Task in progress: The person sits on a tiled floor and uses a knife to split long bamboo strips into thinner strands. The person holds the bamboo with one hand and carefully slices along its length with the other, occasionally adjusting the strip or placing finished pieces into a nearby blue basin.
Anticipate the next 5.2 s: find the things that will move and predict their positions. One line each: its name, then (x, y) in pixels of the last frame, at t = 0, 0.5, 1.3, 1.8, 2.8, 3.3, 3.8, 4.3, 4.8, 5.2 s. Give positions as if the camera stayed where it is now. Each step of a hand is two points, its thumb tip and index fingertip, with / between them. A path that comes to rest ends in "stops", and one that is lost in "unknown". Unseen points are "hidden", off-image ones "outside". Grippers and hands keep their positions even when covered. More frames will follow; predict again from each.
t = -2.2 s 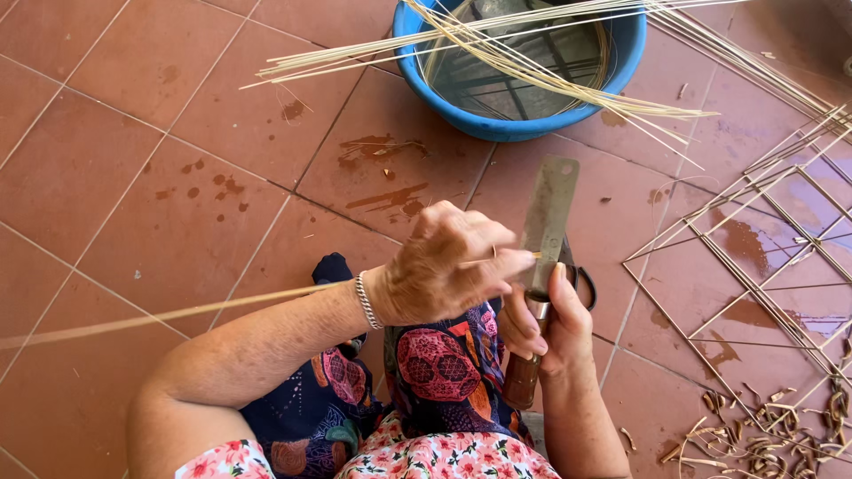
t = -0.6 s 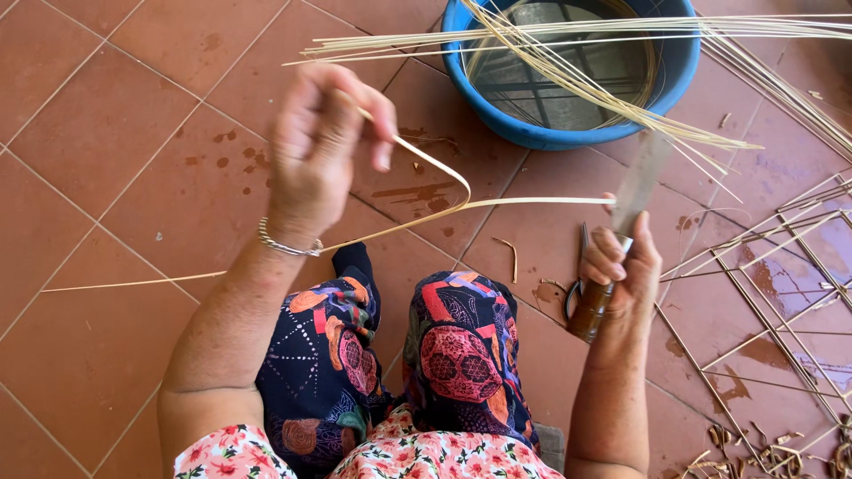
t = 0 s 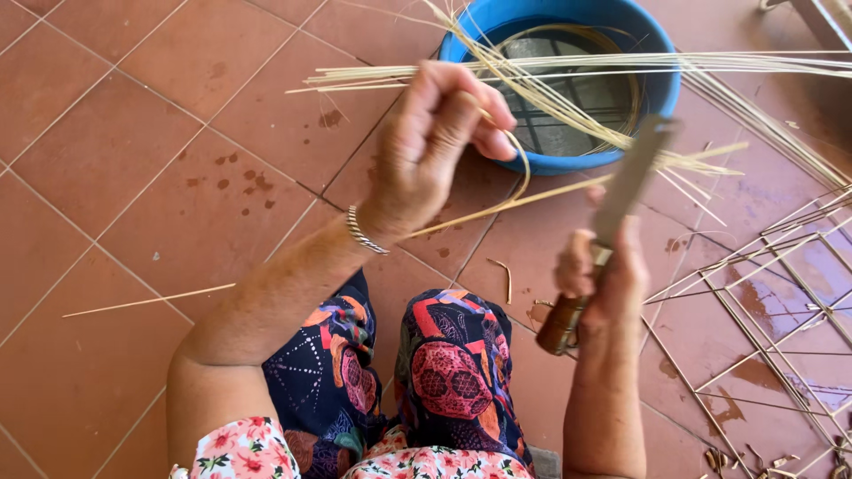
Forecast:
wooden-handled knife: (606, 237) (530, 281) (550, 242) (656, 243) (519, 269) (514, 250) (602, 226) (575, 236) (492, 249) (480, 260)
long bamboo strip: (446, 224) (273, 295) (330, 267) (459, 202) (526, 216) (527, 212) (473, 211) (478, 221) (495, 217) (520, 194)
left hand: (468, 101)/(476, 107) (592, 219)/(587, 125) (524, 186)/(522, 190) (204, 28)/(259, 53) (557, 175)/(544, 91) (524, 194)/(513, 193) (366, 97)/(390, 113) (370, 104)/(399, 112) (476, 156)/(464, 110) (515, 203)/(494, 206)
right hand: (643, 223)/(594, 206) (541, 232)/(524, 256) (573, 217)/(535, 220) (685, 216)/(647, 210) (525, 222)/(503, 233) (524, 218)/(507, 232) (631, 199)/(589, 200) (600, 208)/(563, 200) (496, 221)/(482, 234) (477, 226)/(467, 243)

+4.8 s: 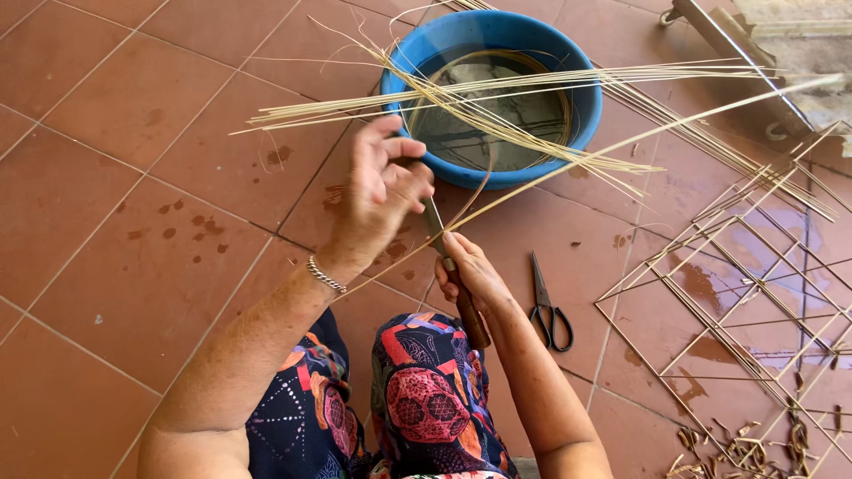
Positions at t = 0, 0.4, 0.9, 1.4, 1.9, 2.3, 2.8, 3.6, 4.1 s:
wooden-handled knife: (447, 259) (436, 271) (444, 252) (497, 227) (561, 230) (519, 245) (480, 236) (475, 240) (471, 244)
long bamboo strip: (446, 229) (466, 205) (410, 191) (412, 199) (346, 182) (361, 174) (352, 141) (459, 149) (391, 172)
left hand: (417, 172)/(403, 131) (462, 214)/(444, 218) (417, 190)/(427, 200) (369, 174)/(386, 186) (272, 154)/(295, 168) (317, 159)/(344, 169) (351, 142)/(395, 149) (427, 158)/(442, 151) (435, 188)/(441, 197)
right hand: (447, 232)/(436, 246) (430, 239)/(423, 257) (443, 223)/(433, 233) (509, 204)/(485, 206) (579, 207)/(550, 211) (537, 221)/(504, 221) (489, 213)/(467, 213) (485, 220)/(462, 221) (481, 224)/(460, 225)

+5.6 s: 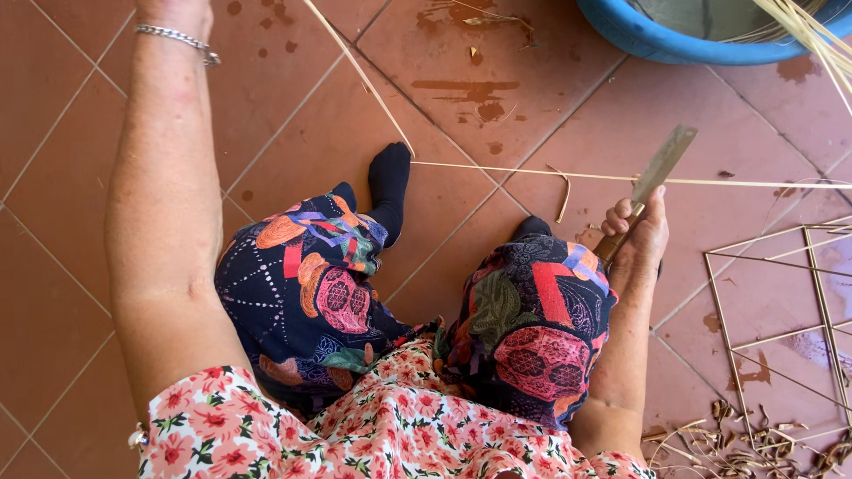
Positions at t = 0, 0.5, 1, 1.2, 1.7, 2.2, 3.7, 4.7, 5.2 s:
wooden-handled knife: (639, 202) (622, 200) (576, 216) (574, 213) (571, 218) (585, 234) (547, 171) (695, 311) (689, 309)
long bamboo strip: hidden hidden hidden outside outside (469, 145) hidden (434, 135) (417, 125)
thin split bamboo strand: (666, 181) (656, 189) (657, 217) (674, 222) (699, 231) (679, 245) (740, 233) stops
right hand: (666, 187)/(640, 182) (642, 190)/(614, 190) (586, 220)/(567, 224) (581, 220)/(560, 232) (577, 216)/(557, 229) (583, 226)/(582, 202) (553, 211)/(559, 180) (736, 328)/(691, 254) (731, 327)/(690, 256)

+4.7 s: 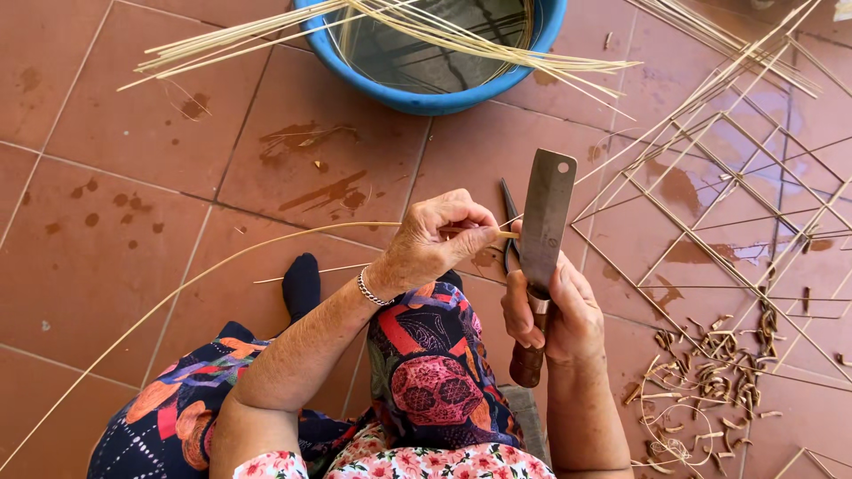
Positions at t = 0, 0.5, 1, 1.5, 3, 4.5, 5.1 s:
wooden-handled knife: (539, 269) (538, 268) (539, 266) (538, 266) (549, 256) (539, 258) (528, 254)
long bamboo strip: (266, 242) (250, 241) (259, 239) (253, 246) (270, 327) (271, 279) (271, 286)
left hand: (491, 234)/(493, 230) (491, 236)/(492, 234) (493, 239)/(494, 238) (494, 242)/(494, 242) (509, 245)/(516, 240) (498, 238)/(489, 238) (500, 237)/(492, 237)
right hand: (566, 268)/(517, 225) (569, 267)/(520, 225) (568, 269)/(520, 230) (562, 271)/(516, 231) (568, 278)/(522, 232) (565, 251)/(510, 237) (553, 240)/(508, 235)

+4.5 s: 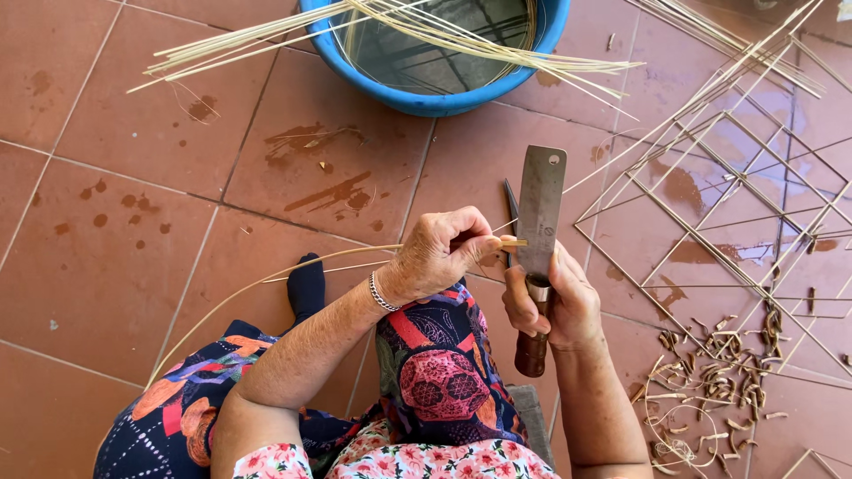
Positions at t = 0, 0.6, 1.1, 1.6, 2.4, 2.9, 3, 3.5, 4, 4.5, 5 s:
wooden-handled knife: (537, 262) (526, 258) (523, 248) (505, 247) (540, 217) (591, 214) (603, 210) (492, 239) (497, 245) (487, 249) (520, 217)
long bamboo strip: (273, 277) (273, 284) (297, 293) (253, 321) (260, 315) (367, 266) (366, 267) (388, 245) (310, 271) (341, 266) (377, 233)
left hand: (497, 243)/(487, 243) (498, 241)/(490, 242) (499, 232)/(488, 219) (505, 231)/(475, 235) (381, 203)/(387, 221) (241, 174)/(255, 191) (239, 169)/(254, 185) (391, 167)/(406, 187) (405, 182)/(438, 203) (474, 198)/(468, 197) (353, 167)/(373, 171)
right hand: (562, 254)/(508, 241) (550, 244)/(507, 240) (544, 236)/(516, 239) (525, 233)/(498, 244) (566, 193)/(526, 195) (620, 189)/(583, 186) (635, 191)/(595, 182) (503, 211)/(480, 204) (499, 217)/(479, 204) (488, 217)/(467, 216) (539, 187)/(504, 182)

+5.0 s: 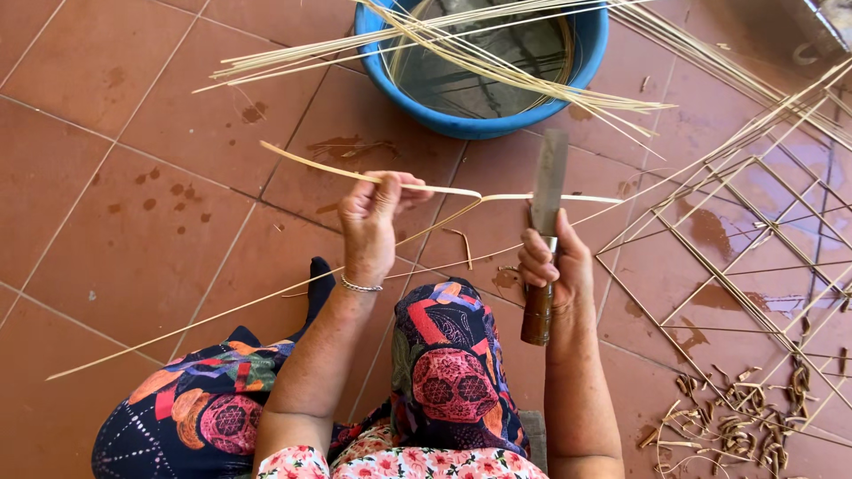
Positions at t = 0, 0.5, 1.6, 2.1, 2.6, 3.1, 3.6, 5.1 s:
wooden-handled knife: (545, 237) (597, 234) (497, 224) (487, 233) (548, 218) (557, 219) (525, 232) (630, 344)
long bamboo strip: (406, 239) (413, 234) (441, 220) (452, 206) (432, 211) (455, 201) (382, 208) (472, 360)
left hand: (391, 176)/(408, 181) (249, 143)/(279, 148) (357, 163)/(359, 129) (444, 186)/(450, 192) (323, 155)/(345, 163) (451, 204)/(454, 185) (477, 202)/(472, 202) (470, 353)/(455, 331)
right hand: (565, 209)/(531, 202) (623, 209)/(589, 196) (501, 196)/(489, 200) (495, 204)/(476, 209) (573, 191)/(540, 184) (583, 194)/(547, 180) (550, 206)/(507, 195) (656, 361)/(584, 336)

